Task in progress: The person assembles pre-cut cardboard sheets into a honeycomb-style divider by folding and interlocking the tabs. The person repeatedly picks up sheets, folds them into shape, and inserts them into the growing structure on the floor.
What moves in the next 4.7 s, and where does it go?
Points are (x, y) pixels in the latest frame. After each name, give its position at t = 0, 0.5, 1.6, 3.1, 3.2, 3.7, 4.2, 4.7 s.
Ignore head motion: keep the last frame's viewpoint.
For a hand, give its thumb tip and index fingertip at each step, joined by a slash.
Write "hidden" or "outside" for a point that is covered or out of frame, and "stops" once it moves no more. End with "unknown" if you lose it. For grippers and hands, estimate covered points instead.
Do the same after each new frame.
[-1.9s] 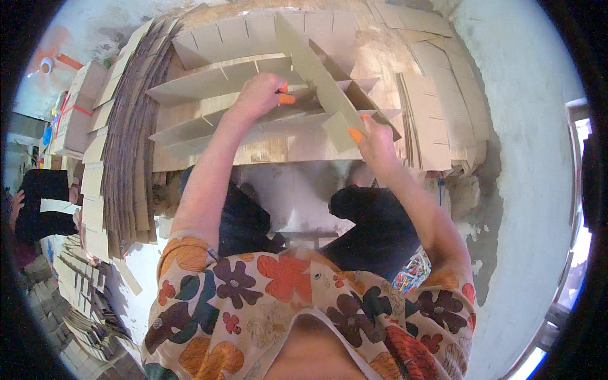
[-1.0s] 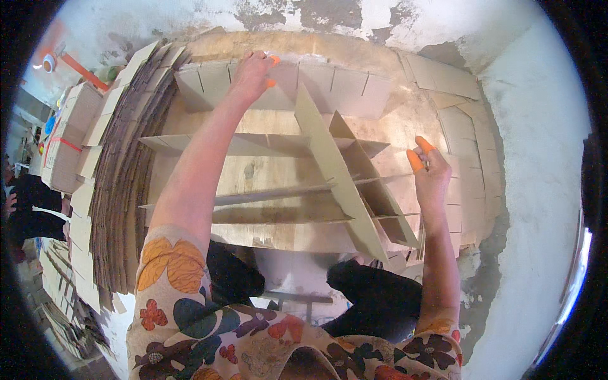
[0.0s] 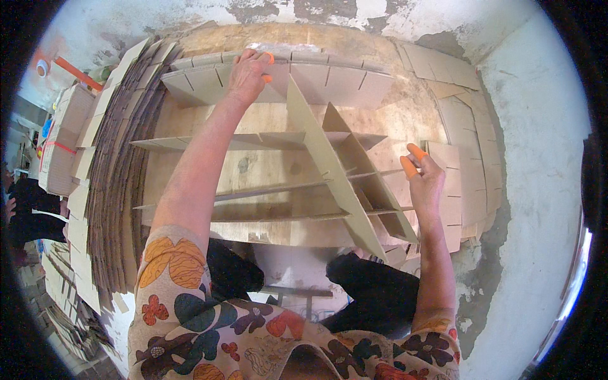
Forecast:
interlocked cardboard divider grid: (271, 182) (271, 182) (271, 182) (255, 185) (254, 184) (257, 192) (269, 194) (281, 195)
short slotted cardboard strip: (333, 171) (333, 171) (333, 171) (330, 183) (330, 187) (334, 184) (338, 203) (346, 202)
long slotted cardboard strip: (275, 84) (267, 89) (31, 207) hidden hidden hidden hidden hidden
left hand: (269, 78)/(269, 62) (263, 75)/(266, 63) (25, 196)/(21, 186) (287, 169)/(283, 162) (284, 168)/(281, 164) (328, 210)/(330, 186) (320, 209)/(322, 199) (321, 212)/(337, 201)
right hand: (405, 161)/(411, 148) (413, 159)/(420, 145) (439, 228)/(450, 219) (367, 226)/(364, 207) (365, 226)/(358, 201) (365, 206)/(350, 173) (376, 221)/(366, 185) (360, 237)/(373, 230)

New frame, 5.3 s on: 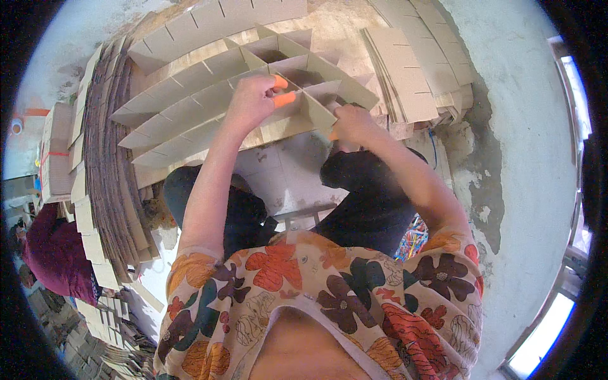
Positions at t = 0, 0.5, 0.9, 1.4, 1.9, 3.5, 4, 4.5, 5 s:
interlocked cardboard divider grid: (237, 95) (246, 87) (253, 82) (236, 97) (214, 107) (223, 98) (226, 103) (233, 97) (247, 91)
short slotted cardboard strip: (290, 87) (278, 75) stops
short slotted cardboard strip: (401, 74) (401, 74) (397, 66) (407, 40) (219, 77) (208, 91) (224, 96) (238, 95) (259, 92)
left hand: (284, 100)/(280, 84) (288, 73)/(283, 44) (258, 100)/(244, 77) (230, 124)/(217, 108) (234, 127)/(232, 118) (230, 122)/(232, 118) (227, 118)/(227, 113) (237, 114)/(237, 106) (234, 126)/(221, 109)
right hand: (334, 132)/(335, 122) (389, 99)/(414, 86) (391, 105)/(392, 103) (425, 77)/(423, 60) (286, 66)/(274, 31) (266, 97)/(246, 82) (275, 93)/(259, 81) (282, 117)/(274, 100) (399, 104)/(408, 93)

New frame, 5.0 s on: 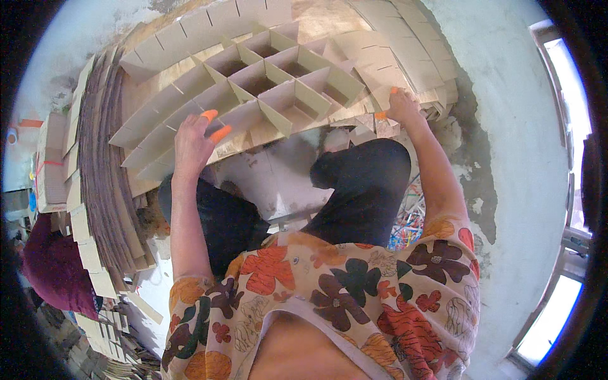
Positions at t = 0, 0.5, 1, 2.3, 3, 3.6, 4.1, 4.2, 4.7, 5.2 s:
interlocked cardboard divider grid: (237, 95) (237, 95) hidden (229, 100) (240, 94) (209, 116) (205, 111) (207, 110) (227, 98) (240, 96)
short slotted cardboard strip: (378, 71) (391, 64) (211, 83) (218, 110) stops
short slotted cardboard strip: hidden hidden hidden (376, 68) (403, 59) (173, 107) (174, 120) (183, 124) (189, 130) (189, 130)
short slotted cardboard strip: hidden hidden hidden hidden hidden hidden (367, 70) (367, 70) (367, 70) (383, 78)
left hand: (226, 129)/(213, 114) (222, 128)/(211, 114) (210, 137)/(206, 131) (208, 130)/(194, 116) (210, 131)/(195, 119) (183, 150)/(178, 146) (185, 146)/(181, 142) stops
right hand: (385, 104)/(394, 92) (402, 90)/(400, 78) (276, 74)/(261, 50) (383, 95)/(401, 79) (412, 85)/(413, 75) (197, 102)/(182, 83) (191, 122)/(186, 117) (196, 131)/(194, 125) (373, 58)/(390, 44) (388, 106)/(397, 103)

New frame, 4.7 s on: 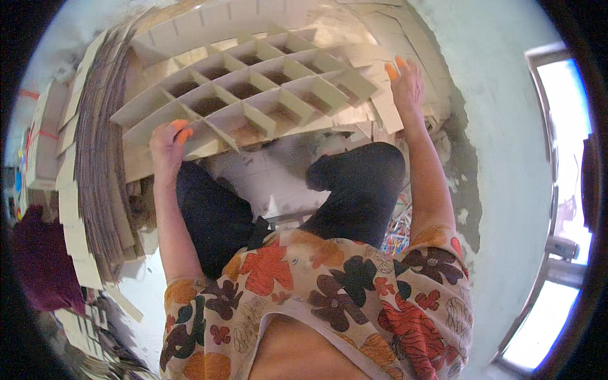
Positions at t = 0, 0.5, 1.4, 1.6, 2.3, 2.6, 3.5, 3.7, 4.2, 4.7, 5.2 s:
interlocked cardboard divider grid: (242, 90) (254, 90) (217, 104) (222, 109) (223, 97) (223, 97) (217, 92) (210, 86) (229, 98) (93, 87) (76, 142)
short slotted cardboard strip: (377, 84) (384, 91) (328, 34) (181, 93) (149, 121) (145, 119) hidden hidden hidden hidden hidden
left hand: (189, 132)/(185, 125) (193, 133)/(186, 124) (157, 153)/(140, 145) (159, 151)/(153, 146) (160, 150)/(156, 144) (161, 144)/(156, 141) (177, 124)/(160, 89) (173, 101)/(167, 67) (188, 102)/(191, 82) (85, 139)/(84, 110) (72, 182)/(60, 165)
right hand: (381, 71)/(398, 60) (385, 118)/(393, 115) (363, 41)/(361, 18) (230, 82)/(218, 50) (159, 106)/(156, 102) (165, 125)/(162, 118) (245, 54)/(258, 32) (242, 65)/(248, 33) (278, 96)/(273, 83) (360, 54)/(357, 32) (379, 114)/(392, 104)

